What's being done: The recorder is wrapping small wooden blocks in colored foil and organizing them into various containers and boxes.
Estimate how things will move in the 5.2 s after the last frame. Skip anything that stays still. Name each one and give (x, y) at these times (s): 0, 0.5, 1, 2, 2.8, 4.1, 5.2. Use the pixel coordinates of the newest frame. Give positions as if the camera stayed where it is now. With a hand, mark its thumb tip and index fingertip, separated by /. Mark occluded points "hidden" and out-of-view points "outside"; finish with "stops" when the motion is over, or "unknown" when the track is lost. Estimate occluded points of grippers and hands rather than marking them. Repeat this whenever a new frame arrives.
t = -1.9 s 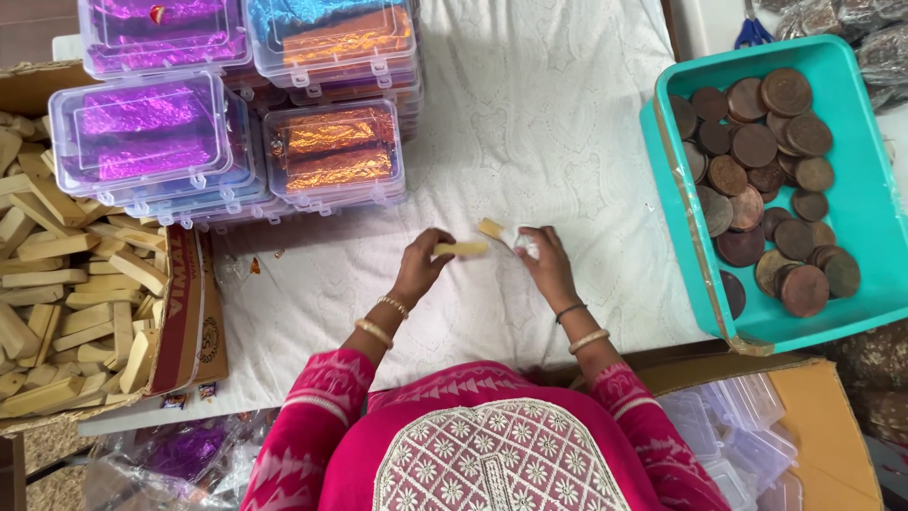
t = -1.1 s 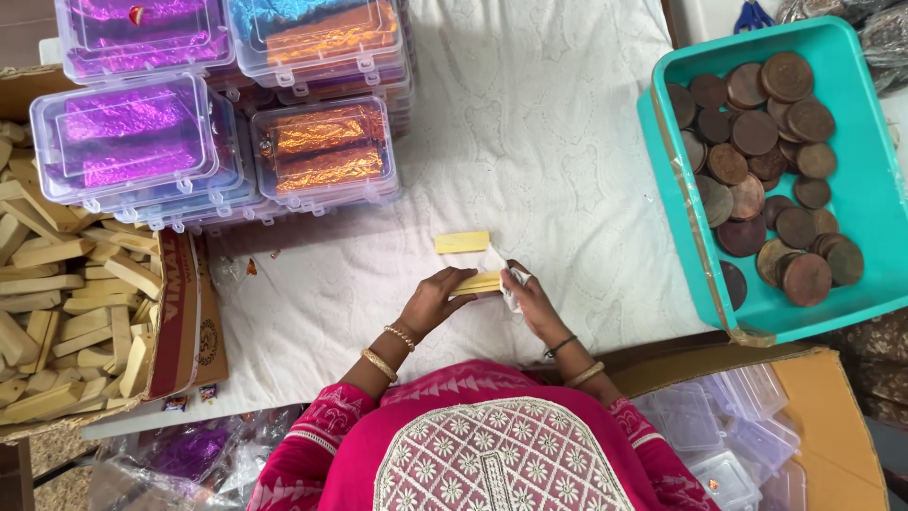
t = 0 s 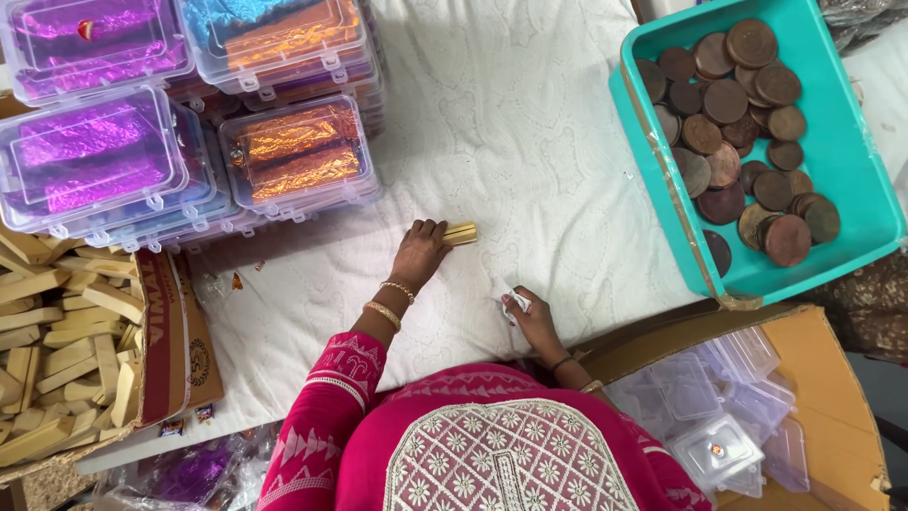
pale wooden block: (455, 229) (455, 207) (433, 216) stops
pale wooden block: (455, 237) (456, 216) (436, 224) stops
white wiping cloth: (514, 302) (510, 301) (498, 293) (203, 305) stops
purple and silver foil wrapper: hidden hidden hidden hidden hidden outside (429, 311)
left hand: (450, 247)/(445, 223) (449, 226)/(445, 204) (443, 276)/(437, 247) (252, 389)/(245, 378) (226, 470)/(205, 473) outside (395, 302)/(399, 283)
right hand: (504, 296)/(505, 304) (497, 303)/(502, 306) (490, 298)/(491, 299) (411, 338)/(405, 325) (413, 342)/(409, 328) (406, 338)/(401, 324) (455, 304)/(453, 291)

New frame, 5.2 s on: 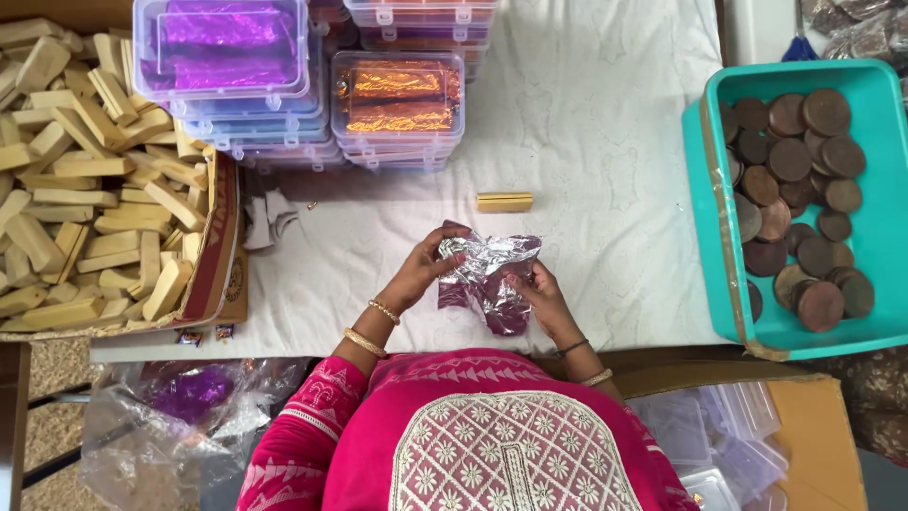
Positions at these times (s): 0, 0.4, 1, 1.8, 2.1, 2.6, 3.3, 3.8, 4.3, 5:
pale wooden block: (504, 197) (504, 197) (504, 197) (547, 209) (494, 240) (490, 241) (492, 243) (486, 247) (482, 247) (487, 241)
pale wooden block: (504, 206) (504, 206) (504, 206) (543, 217) (494, 249) (490, 250) (492, 252) (486, 252) (482, 253) (490, 247)
purple and silver foil wrapper: (488, 278) (483, 270) (488, 272) (495, 255) (491, 258) (489, 257) (489, 257) (490, 259) (488, 261) (487, 251)
left hand: (464, 259)/(472, 242) (448, 257)/(456, 244) (471, 283)/(480, 270) (472, 253)/(485, 232) (463, 250)/(471, 214) (476, 257)/(473, 237) (474, 257)/(474, 240) (469, 258)/(474, 238) (465, 245)/(460, 226) (461, 254)/(471, 239)
right hand: (510, 279)/(509, 268) (516, 258)/(514, 262) (536, 223)/(540, 199) (550, 230)/(559, 202) (505, 256)/(502, 229) (502, 256)/(497, 231) (494, 214)/(492, 193) (505, 247)/(495, 237) (510, 250)/(500, 241) (504, 242)/(499, 233)

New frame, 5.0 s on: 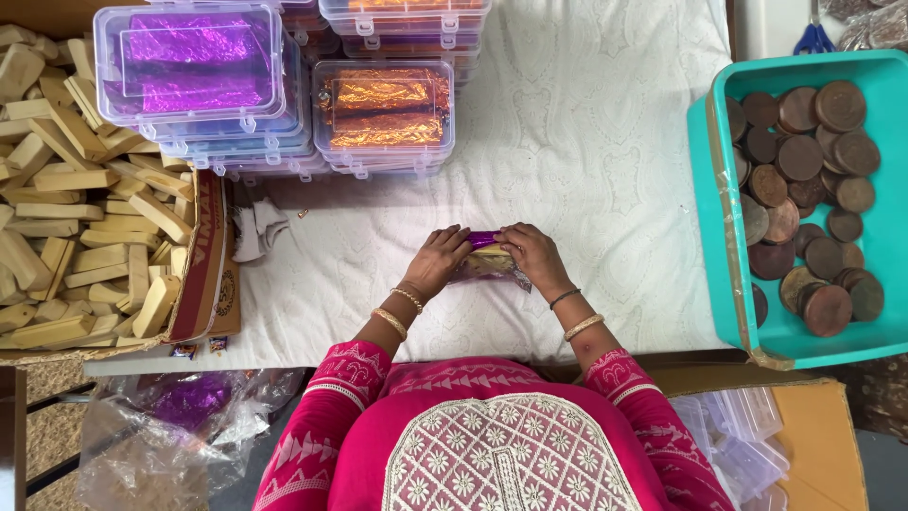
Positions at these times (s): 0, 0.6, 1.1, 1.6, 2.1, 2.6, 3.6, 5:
left hand: (459, 258)/(469, 243) (463, 250)/(475, 230) (459, 250)/(468, 241) (459, 260)/(467, 245) (466, 265)/(463, 246) (458, 278)/(461, 243) (460, 230)/(453, 223) (481, 263)/(487, 236)
right hand: (501, 247)/(496, 237) (497, 245)/(498, 230) (501, 252)/(500, 246) (503, 254)/(502, 248) (504, 296)/(508, 255) (513, 261)/(515, 249) (509, 231)/(515, 228) (529, 236)/(528, 224)

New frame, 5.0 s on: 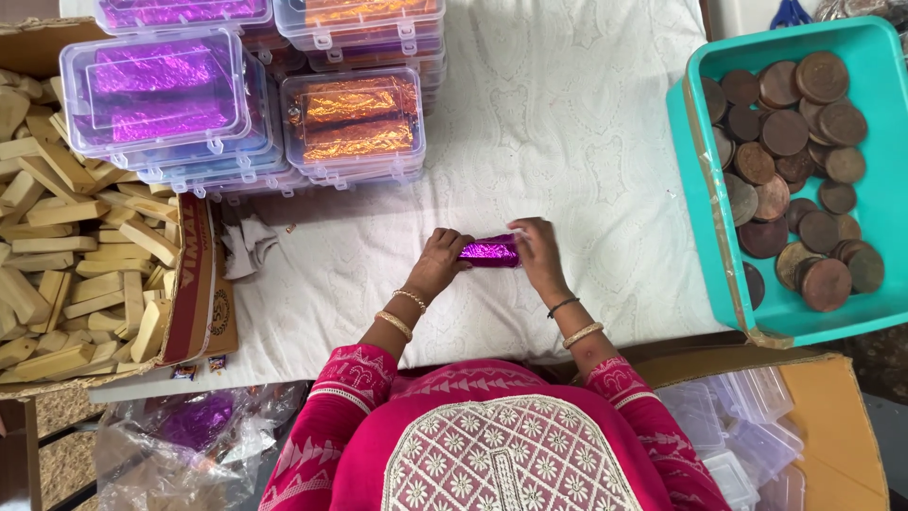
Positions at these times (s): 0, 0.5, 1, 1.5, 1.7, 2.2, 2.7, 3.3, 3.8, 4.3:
white wiping cloth: (248, 247) (248, 247) (248, 247) (248, 247) (248, 247) (248, 247) (248, 247) (229, 250) (365, 266) (458, 274)
purple and silver foil wrapper: (490, 251) (480, 249) (482, 230) (484, 181) (484, 179) (486, 176) (473, 177) stops
left hand: (469, 267)/(473, 240) (466, 263)/(463, 234) (466, 244)/(457, 212) (470, 181)/(456, 173) (465, 179)/(452, 170) (456, 178)/(445, 157) (403, 286)/(394, 257) (270, 282)/(235, 260) (408, 335)/(392, 282) (125, 247)/(123, 243)
right hand: (515, 236)/(513, 225) (489, 266)/(489, 236) (498, 236)/(499, 213) (503, 175)/(508, 171) (503, 174)/(510, 169) (528, 165)/(527, 160) (512, 244)/(513, 236) (465, 317)/(467, 316) (428, 258)/(410, 245) (491, 263)/(485, 254)

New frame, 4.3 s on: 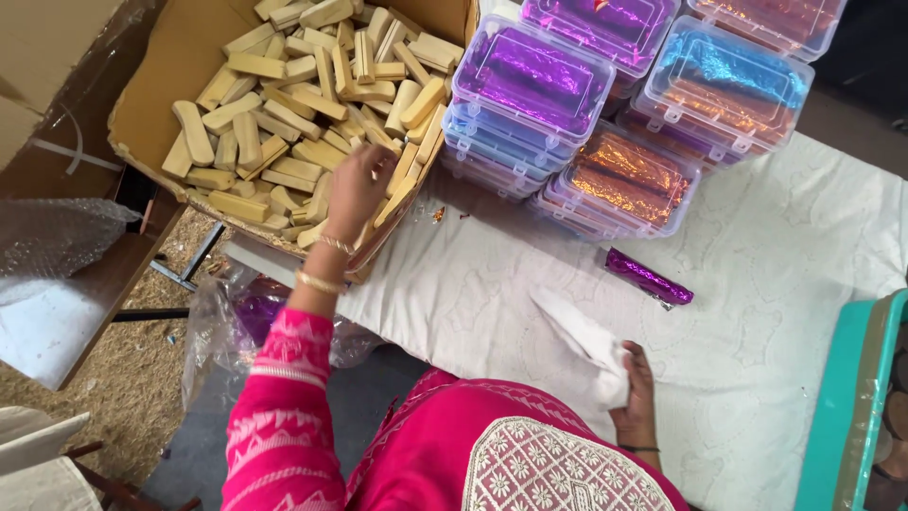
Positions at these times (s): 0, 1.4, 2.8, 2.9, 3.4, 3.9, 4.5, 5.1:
white wiping cloth: (587, 345) (560, 366) (607, 382) (611, 375) (604, 379) (606, 392) (603, 391) (607, 339)
pale wooden block: hidden (373, 219) (591, 355) (598, 355) (610, 308) stops
pale wooden block: hidden hidden hidden hidden (319, 220) (319, 220) (329, 202) (508, 288)
left hand: (393, 164)/(391, 160) (371, 228)/(376, 198) (584, 361)/(589, 341) (587, 362)/(592, 344) (593, 305)/(602, 294) (473, 249)/(479, 238) (351, 216)/(336, 188) (497, 286)/(496, 264)
right hand: (622, 355)/(620, 344) (569, 373)/(567, 364) (634, 360)/(602, 356) (645, 364)/(608, 351) (636, 381)/(601, 368) (623, 392)/(599, 399) (634, 390)/(607, 393) (608, 354)/(614, 340)

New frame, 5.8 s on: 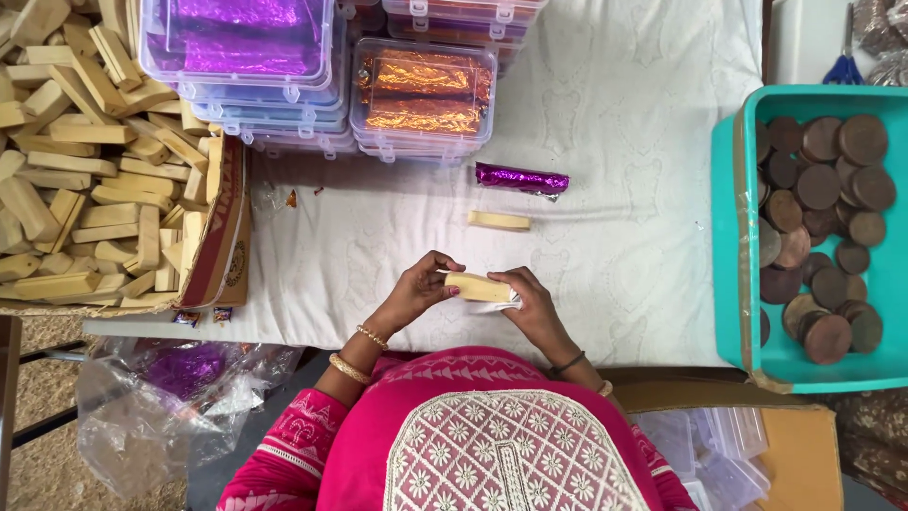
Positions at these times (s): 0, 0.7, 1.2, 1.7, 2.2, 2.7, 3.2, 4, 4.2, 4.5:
white wiping cloth: (497, 304) (501, 287) (536, 263) (552, 291) (476, 224) (561, 230) (498, 278) (340, 239) (304, 221) (249, 193)
pale wooden block: (498, 220) (498, 220) (498, 220) (498, 220) (524, 225) (510, 228) (517, 226) (494, 222) stops
pale wooden block: (478, 287) (485, 265) (499, 262) (498, 236) (503, 239) (508, 243) (512, 239) (494, 233) stops
left hand: (457, 291)/(458, 270) (495, 319)/(496, 283) (482, 268)/(484, 255) (480, 242)/(472, 223) (480, 244)/(478, 214) (492, 252)/(487, 225) (494, 244)/(494, 215) (348, 252)/(353, 237) (275, 219)/(250, 187) (317, 295)/(313, 277)
right hand: (493, 306)/(490, 274) (498, 290)/(505, 270) (522, 276)/(527, 259) (572, 285)/(561, 276) (478, 240)/(481, 212) (567, 228)/(559, 219) (502, 266)/(480, 271) (456, 286)/(449, 276) (463, 295)/(459, 286) (461, 289)/(458, 276)

